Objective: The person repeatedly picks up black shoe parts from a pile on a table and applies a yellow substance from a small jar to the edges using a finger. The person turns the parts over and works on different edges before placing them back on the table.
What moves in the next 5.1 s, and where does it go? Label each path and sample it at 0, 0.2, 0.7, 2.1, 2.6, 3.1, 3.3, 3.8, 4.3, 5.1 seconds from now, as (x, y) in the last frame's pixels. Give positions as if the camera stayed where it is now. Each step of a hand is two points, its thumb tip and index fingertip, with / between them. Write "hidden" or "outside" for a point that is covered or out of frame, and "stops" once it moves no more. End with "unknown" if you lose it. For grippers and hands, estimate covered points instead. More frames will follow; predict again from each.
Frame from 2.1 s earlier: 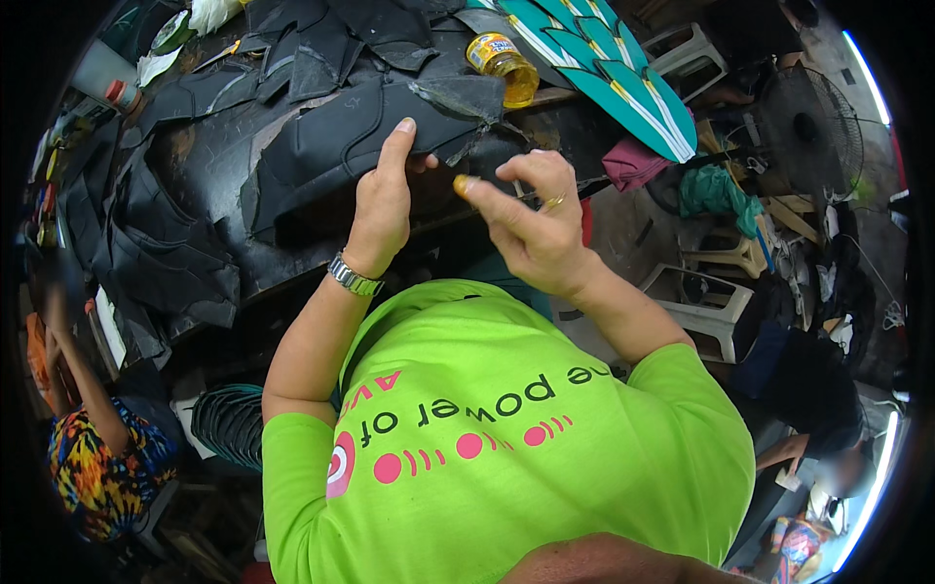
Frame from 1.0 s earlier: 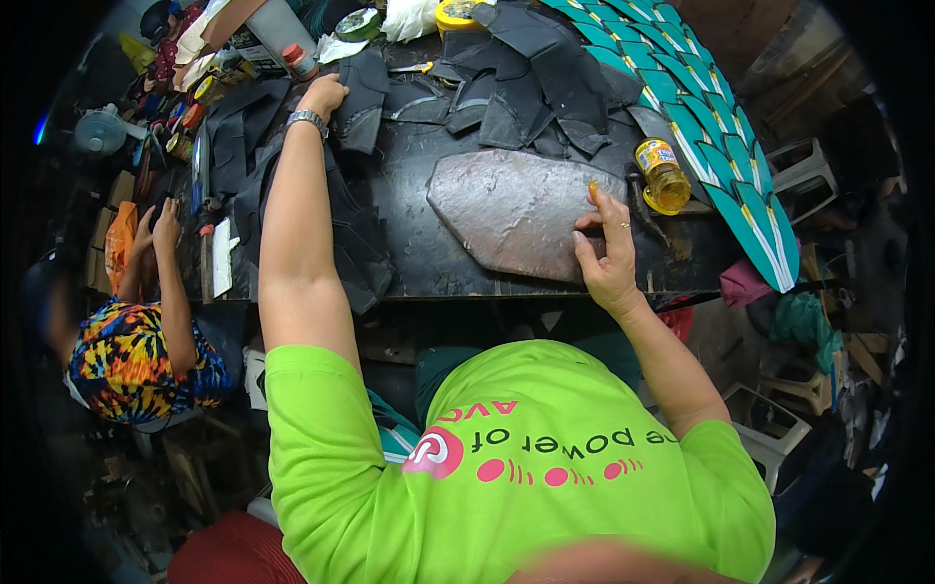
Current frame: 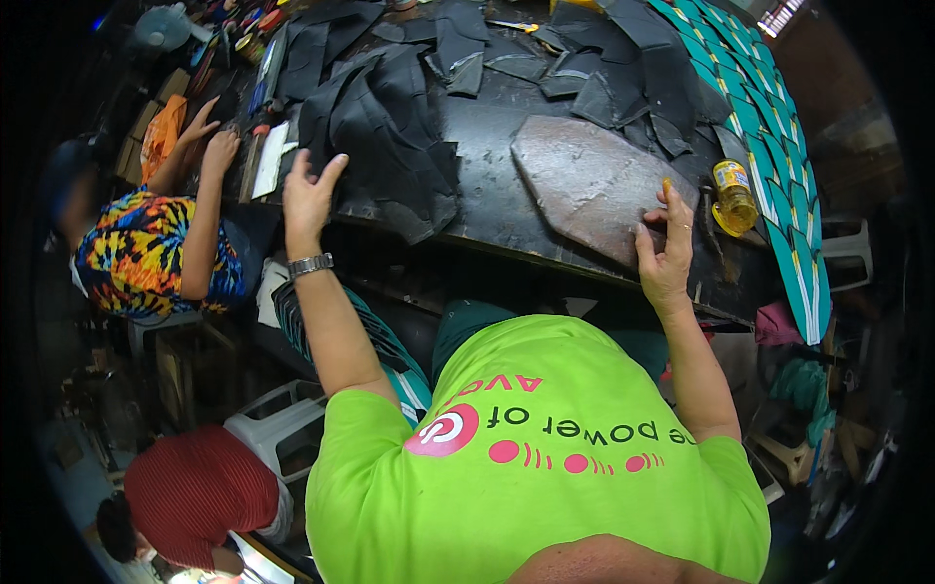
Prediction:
black stitched shoe upper: (324, 117) (318, 130) (293, 140) (591, 226) (593, 229) (598, 224) (615, 234) (619, 229) stops
left hand: (339, 157)/(307, 154) (320, 158)/(300, 156) (300, 141)/(278, 139) (611, 259)/(632, 256) (612, 256)/(636, 260) (617, 243)/(628, 240) (607, 237)/(644, 240) (617, 233)/(650, 235) (623, 234)/(650, 236) (630, 234)/(643, 239)
right hand: (643, 229)/(666, 184) (643, 230)/(666, 184) (644, 231)/(664, 185) (693, 283)/(683, 249) (678, 292)/(669, 267) (695, 293)/(742, 243) (692, 283)/(742, 237) (693, 278)/(713, 252) (694, 288)/(691, 260) (684, 312)/(676, 296)

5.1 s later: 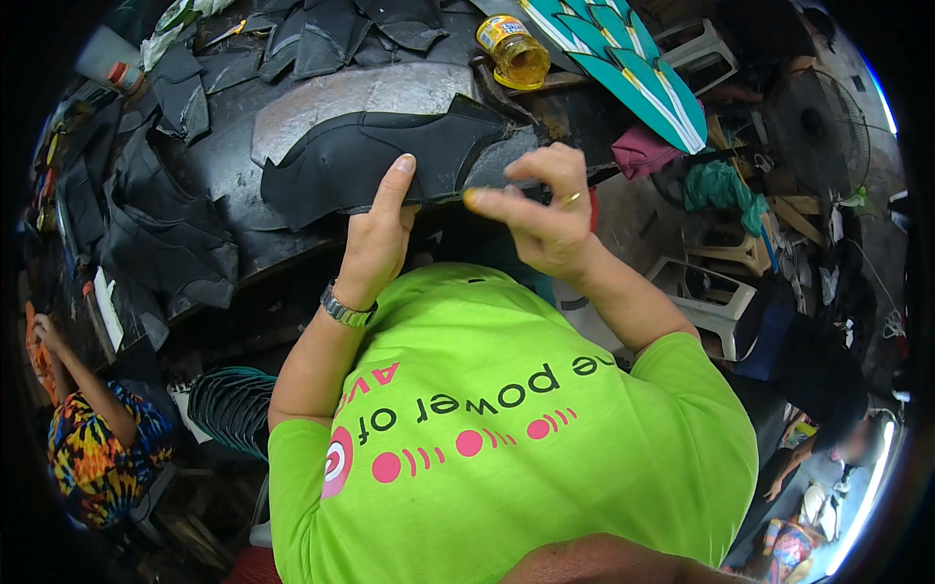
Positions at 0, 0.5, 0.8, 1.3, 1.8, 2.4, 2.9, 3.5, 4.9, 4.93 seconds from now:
black stitched shoe upper: (380, 161) (472, 131) (392, 177) (346, 161) (356, 167) (346, 163) (341, 162) (343, 159) (346, 148) (345, 146)
left hand: (400, 159)/(423, 153) (354, 225)/(350, 189) (279, 142)/(280, 97) (403, 191)/(414, 219) (403, 203)/(424, 203) (397, 194)/(398, 220) (395, 195)/(403, 210) (379, 190)/(404, 187) (375, 170)/(395, 169) (374, 166)/(394, 166)
right hand: (510, 201)/(478, 194) (595, 63)/outside (513, 158)/(516, 58) (464, 185)/(462, 116) (530, 102)/(525, 68) (461, 174)/(440, 134) (452, 178)/(424, 149) (459, 178)/(430, 149) (487, 208)/(448, 216) (489, 207)/(452, 217)

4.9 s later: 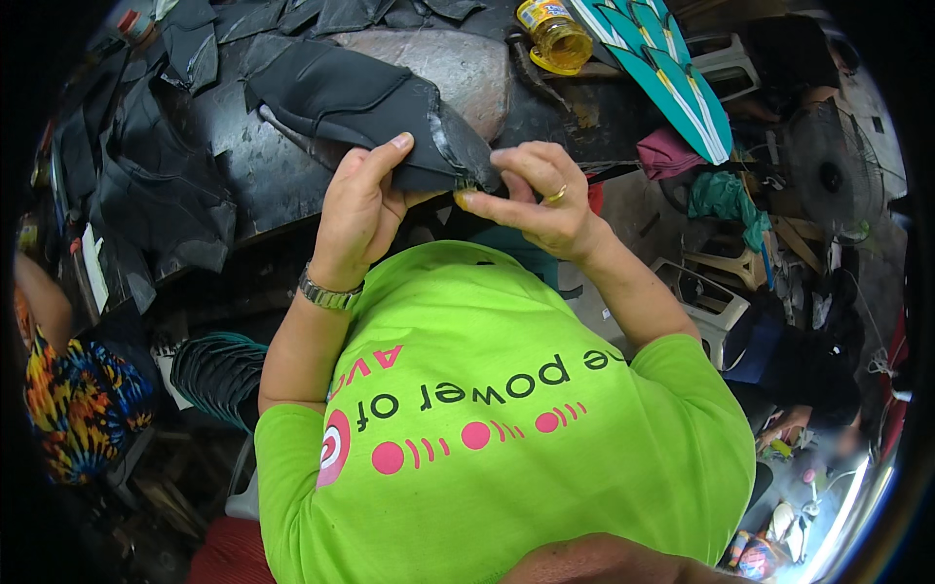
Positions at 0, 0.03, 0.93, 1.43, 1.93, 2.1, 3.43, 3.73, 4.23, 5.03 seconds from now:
black stitched shoe upper: (368, 109) (367, 107) (395, 77) (378, 87) (375, 93) (371, 95) (178, 2) (183, 10) (203, 3) (207, 2)
left hand: (397, 136)/(419, 138) (397, 131)/(418, 134) (436, 64)/(438, 108) (452, 80)/(468, 75) (445, 88)/(460, 80) (443, 89)/(458, 79) outside/(166, 4) outside outside (119, 219)/(93, 230)
right hand: (508, 190)/(470, 194) (511, 189)/(475, 195) (591, 108)/(580, 75) (514, 183)/(542, 96) (502, 193)/(503, 118) (502, 199)/(472, 146) (427, 125)/(435, 52) stops

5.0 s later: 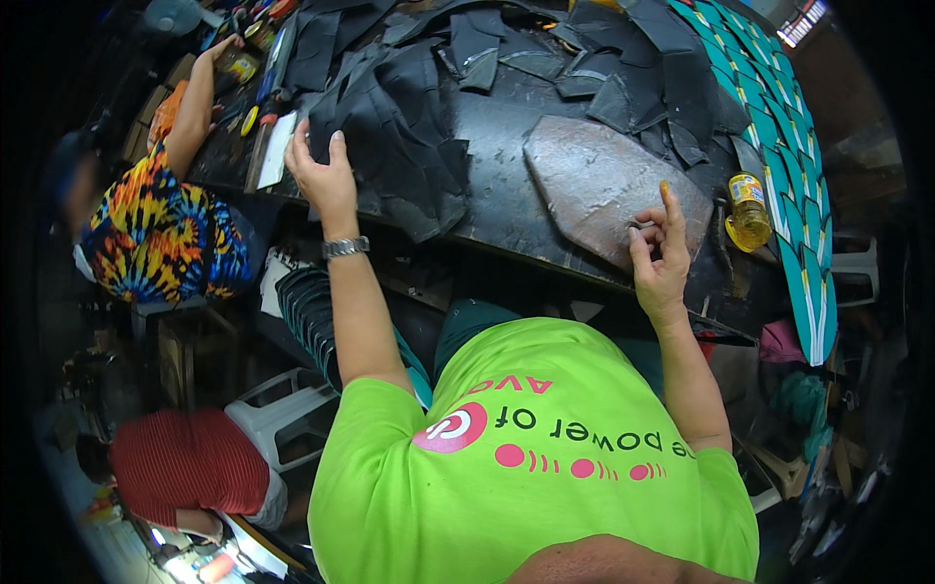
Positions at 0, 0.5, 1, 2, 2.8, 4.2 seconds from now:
black stitched shoe upper: (333, 117) (320, 130) (261, 120) (591, 237) (598, 231) (626, 232)
left hand: (342, 134)/(311, 123) (326, 147)/(313, 140) (243, 146)/(256, 124) (620, 275)/(639, 261) (627, 266)/(644, 255) (631, 236)/(654, 230)
right hand: (634, 236)/(665, 188) (656, 251)/(696, 202) (664, 298)/(698, 249) (727, 251)/(741, 228) (677, 294)/(673, 268) (704, 293)/(717, 267)

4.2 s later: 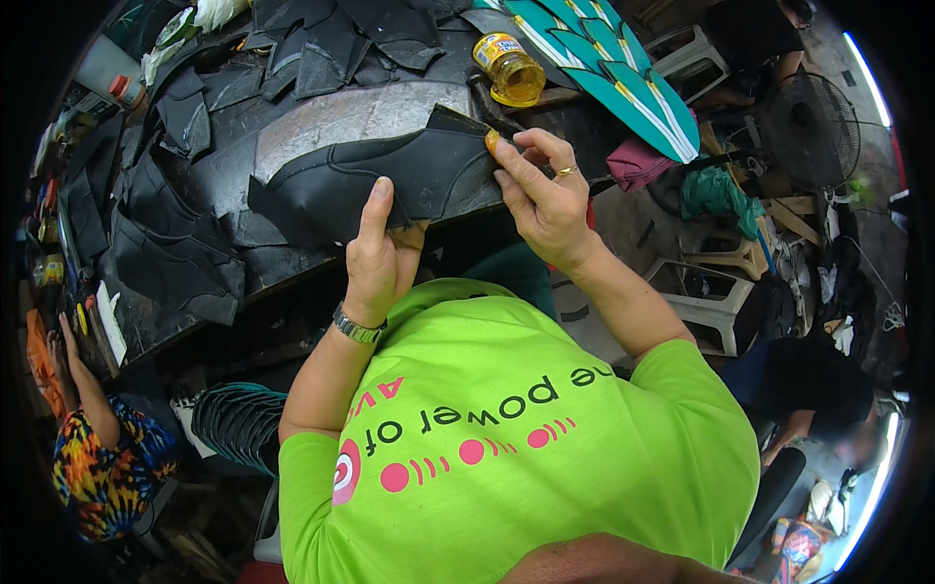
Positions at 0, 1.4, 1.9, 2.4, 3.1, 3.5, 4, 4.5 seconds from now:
black stitched shoe upper: (374, 181) (367, 166) (471, 134) (383, 191) (363, 187) (360, 194) (363, 203) (343, 197)
left hand: (378, 182)/(402, 158) (393, 163)/(414, 161) (371, 250)/(362, 212) (287, 239)/(289, 207) (445, 294)/(429, 269) (399, 231)/(411, 226) (394, 221)/(412, 221) (391, 212)/(415, 202)
right hand: (505, 175)/(492, 142) (509, 215)/(483, 188) (600, 93)/(580, 11) (525, 123)/(570, 37) (461, 179)/(456, 120) (469, 192)/(454, 140) (524, 118)/(520, 84) (465, 196)/(435, 172)

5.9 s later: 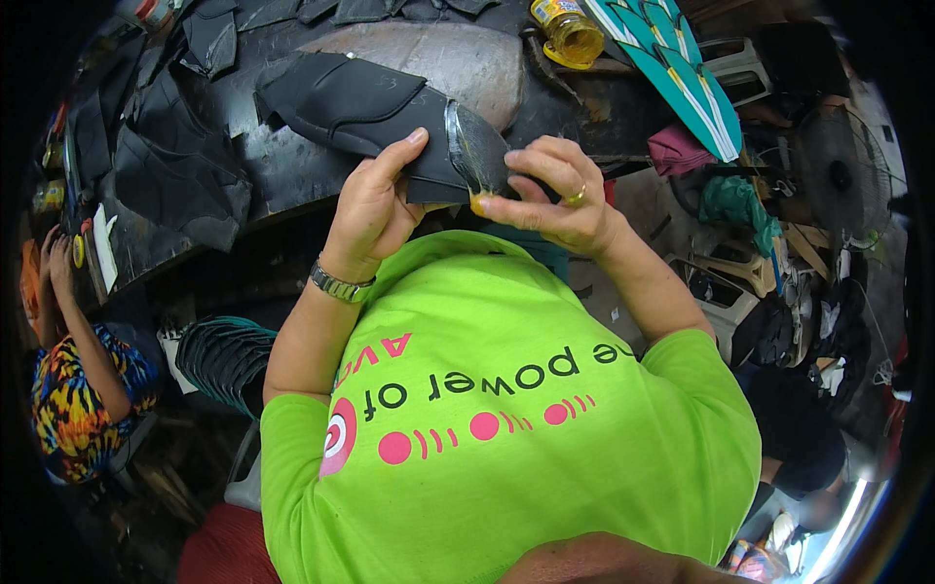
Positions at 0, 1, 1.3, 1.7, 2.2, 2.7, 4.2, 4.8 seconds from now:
black stitched shoe upper: (380, 120) (406, 104) (392, 97) (399, 94) (391, 97) (338, 19) outside (208, 10)
left hand: (408, 132)/(444, 133) (437, 120)/(458, 121) (429, 107)/(454, 109) (441, 98)/(471, 101) (431, 96)/(454, 91) (410, 98)/(397, 79) outside (168, 38)/(149, 35)
right hand: (518, 181)/(484, 199) (569, 88)/(568, 47) (588, 96)/(580, 73) (544, 147)/(543, 95) (517, 171)/(493, 131) (533, 151)/(515, 126) (433, 88)/(439, 33) (435, 82)/(442, 29)

